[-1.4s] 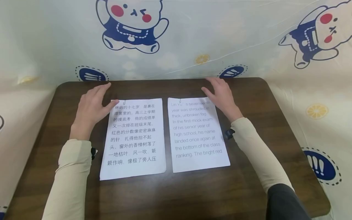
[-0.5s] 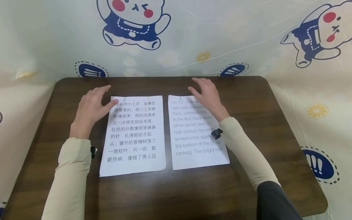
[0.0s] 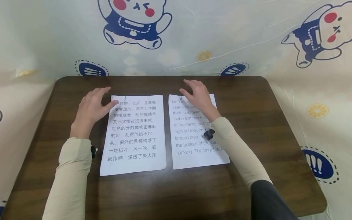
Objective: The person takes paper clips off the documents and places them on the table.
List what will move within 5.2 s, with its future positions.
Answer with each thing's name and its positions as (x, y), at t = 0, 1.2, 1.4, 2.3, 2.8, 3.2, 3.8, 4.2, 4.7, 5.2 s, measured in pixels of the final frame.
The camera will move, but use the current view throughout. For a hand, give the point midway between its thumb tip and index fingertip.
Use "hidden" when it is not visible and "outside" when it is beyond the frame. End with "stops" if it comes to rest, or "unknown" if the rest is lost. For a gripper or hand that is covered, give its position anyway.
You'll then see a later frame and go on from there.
dark teal paper clip: (125, 98) (125, 98) (125, 98) (125, 98) (123, 97) (121, 95) stops
right hand: (177, 85) (157, 93) (155, 94) (153, 98) (152, 98) (151, 95) (150, 94) (147, 92) (142, 94) (139, 95)

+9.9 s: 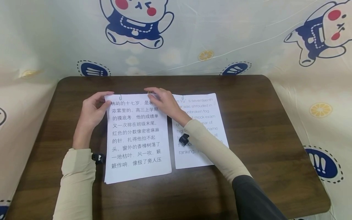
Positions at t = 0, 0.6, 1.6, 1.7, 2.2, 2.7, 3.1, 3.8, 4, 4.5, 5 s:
yellow paper clip: (149, 93) (150, 91) (168, 89) (170, 89) (176, 90) (180, 88) (182, 89) (183, 90) (184, 90) (187, 90) (188, 90)
right hand: (141, 92) (144, 89) (163, 87) (165, 88) (172, 88) (176, 86) (178, 87) (179, 88) (180, 88) (183, 88) (184, 87)

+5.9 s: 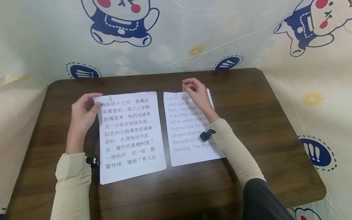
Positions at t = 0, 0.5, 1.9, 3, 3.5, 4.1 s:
yellow paper clip: (183, 87) (185, 86) (196, 86) (206, 87) (211, 89) (215, 92)
right hand: (179, 84) (181, 84) (191, 84) (202, 84) (207, 86) (211, 89)

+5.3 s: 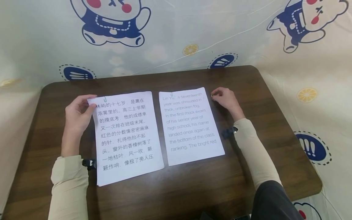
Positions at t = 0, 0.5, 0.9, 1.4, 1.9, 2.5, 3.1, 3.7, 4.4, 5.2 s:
right hand: (209, 94) (209, 94) (209, 91) (200, 85) (183, 84) (168, 83) (155, 85) (143, 87) (122, 92) (105, 95)

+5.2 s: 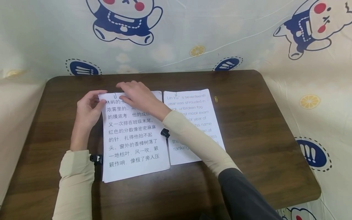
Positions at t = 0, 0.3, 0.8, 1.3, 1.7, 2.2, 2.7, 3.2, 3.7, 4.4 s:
right hand: (112, 91) (109, 93) (106, 96) (105, 95) (105, 96) (105, 96) (106, 95) (105, 94) (106, 93) (105, 89)

